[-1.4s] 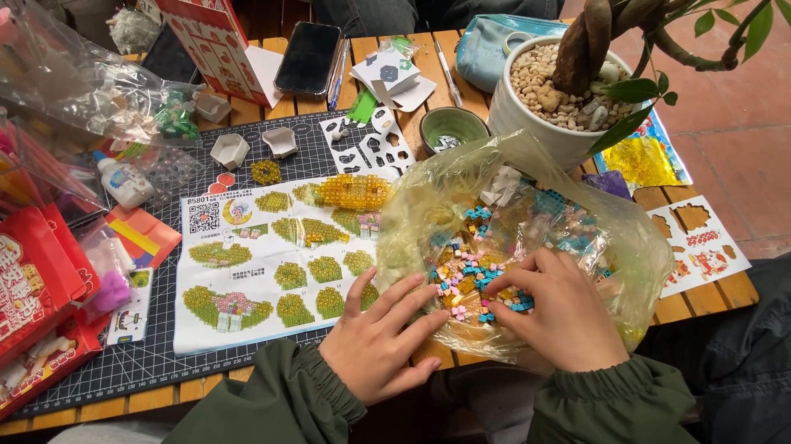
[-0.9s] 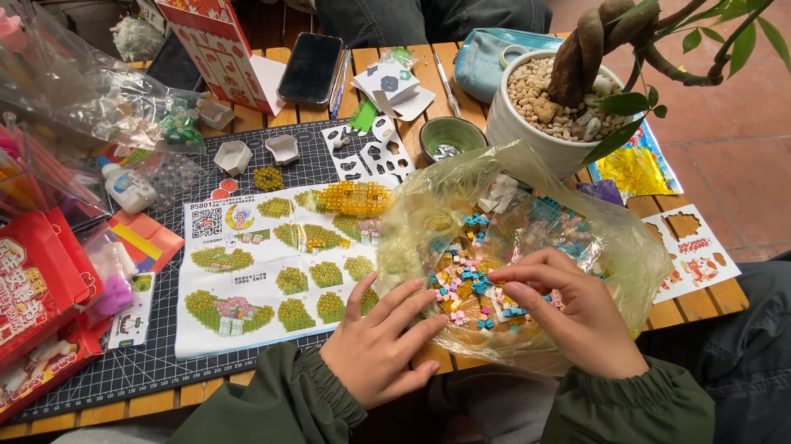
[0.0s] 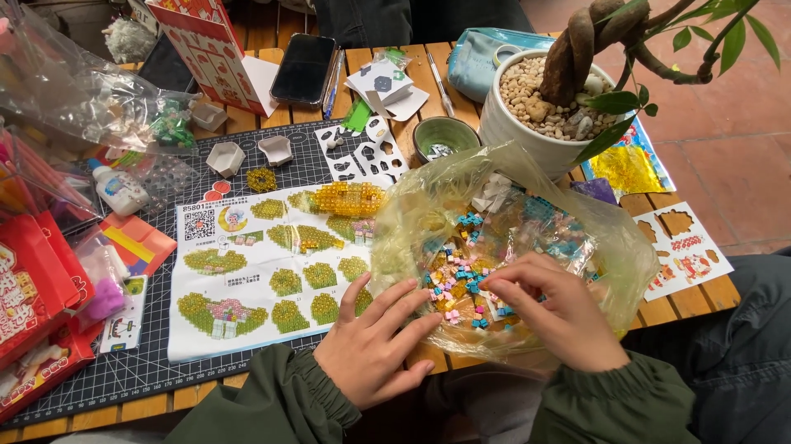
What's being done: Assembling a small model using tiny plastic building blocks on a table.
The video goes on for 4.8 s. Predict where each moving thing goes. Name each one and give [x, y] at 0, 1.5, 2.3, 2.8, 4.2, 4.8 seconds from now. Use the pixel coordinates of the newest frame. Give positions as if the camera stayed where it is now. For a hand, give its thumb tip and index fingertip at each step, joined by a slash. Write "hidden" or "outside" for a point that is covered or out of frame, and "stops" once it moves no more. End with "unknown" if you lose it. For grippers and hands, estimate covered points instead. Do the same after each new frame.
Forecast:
left hand: [433, 364]/[437, 316] [558, 301]/[566, 281] [480, 281]/[479, 277] [500, 302]/[499, 299] [496, 288]/[493, 273] [503, 298]/[504, 273]
right hand: [495, 289]/[480, 288] [568, 295]/[540, 281] [542, 306]/[534, 302] [543, 310]/[536, 288] [492, 294]/[499, 281] [497, 283]/[497, 274]

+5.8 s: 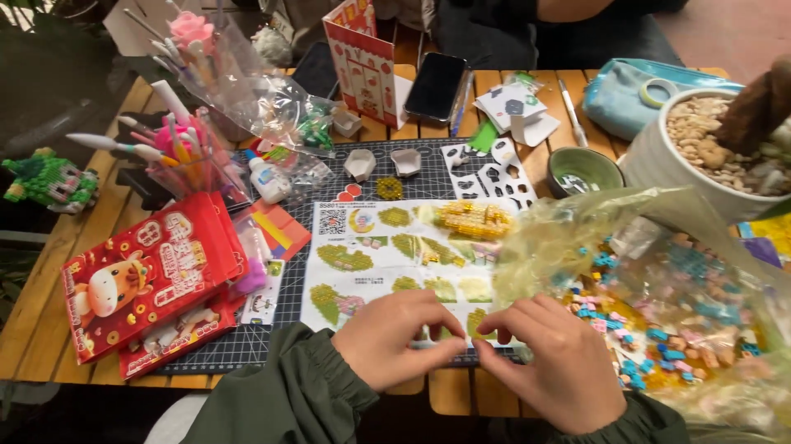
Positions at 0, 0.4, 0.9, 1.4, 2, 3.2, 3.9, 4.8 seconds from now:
small translucent yellow block assembly: [431, 257] [431, 266] [431, 279] [433, 276] [439, 270] [440, 270] [440, 266] [447, 273]
tiny translucent yellow brick: hidden hidden hidden [446, 289] [456, 285] [450, 285] [459, 281] [489, 293]
left hand: [462, 343]/[468, 338] [424, 271]/[424, 254] [424, 284]/[420, 281] [429, 283]/[429, 276] [437, 281]/[445, 264] [437, 280]/[445, 265] [436, 279]/[444, 262] [439, 293]/[442, 276]
right hand: [479, 337]/[485, 337] [448, 304]/[446, 298] [445, 302]/[451, 295] [450, 293]/[451, 287] [452, 291]/[455, 279] [451, 298]/[456, 281] [461, 292]/[467, 275] [499, 300]/[487, 283]

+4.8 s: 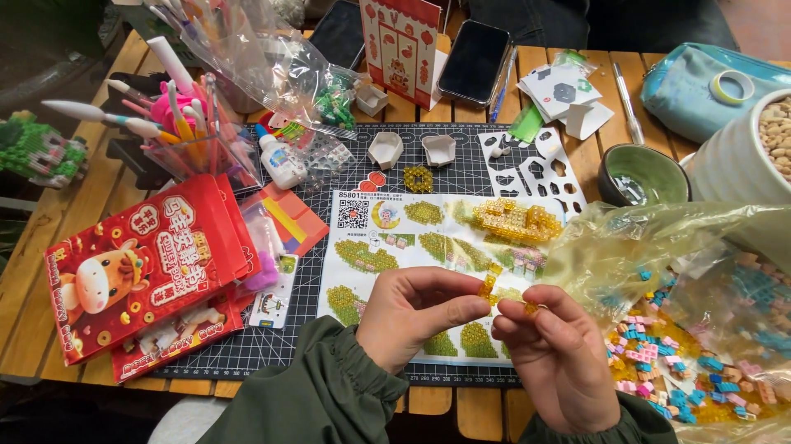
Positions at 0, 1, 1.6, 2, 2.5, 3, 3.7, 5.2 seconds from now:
small translucent yellow block assembly: [489, 287] [493, 290] [492, 286] [493, 288] [496, 290] [497, 290] [499, 294] [517, 285]
tiny translucent yellow brick: [530, 308] [504, 304] [501, 300] [501, 302] [502, 306] [503, 299] [500, 309] hidden
left hand: [481, 311]/[482, 289] [490, 309]/[483, 296] [490, 307]/[485, 288] [491, 306]/[487, 293] [494, 307]/[490, 292] [494, 303]/[493, 289] [493, 307]/[494, 299] [516, 304]/[519, 294]
right hand: [542, 318]/[528, 296] [517, 314]/[501, 291] [513, 310]/[501, 288] [515, 314]/[502, 294] [513, 316]/[501, 299] [509, 311]/[506, 293] [509, 321]/[504, 310] [517, 298]/[510, 287]

